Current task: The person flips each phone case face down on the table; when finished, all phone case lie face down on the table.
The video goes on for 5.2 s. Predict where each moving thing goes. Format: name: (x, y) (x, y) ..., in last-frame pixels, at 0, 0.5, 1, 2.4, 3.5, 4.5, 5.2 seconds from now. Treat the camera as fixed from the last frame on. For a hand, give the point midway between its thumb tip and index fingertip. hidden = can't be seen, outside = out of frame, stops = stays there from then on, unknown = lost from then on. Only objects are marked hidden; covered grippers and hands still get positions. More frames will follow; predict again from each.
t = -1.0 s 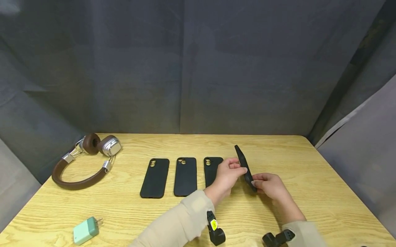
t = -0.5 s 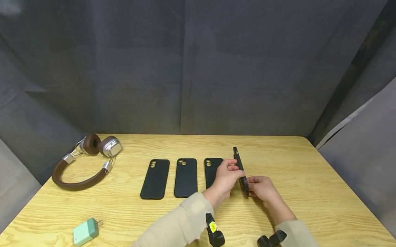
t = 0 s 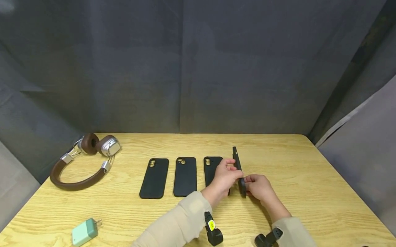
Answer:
black phone case: (239, 172) (240, 173) (241, 172) (245, 163) (248, 166) (248, 175) (247, 175)
left hand: (245, 167) (247, 167) (248, 168) (245, 169) (244, 173) (245, 180) (245, 182)
right hand: (248, 182) (249, 182) (254, 178) (256, 171) (268, 176) (266, 185) (265, 185)

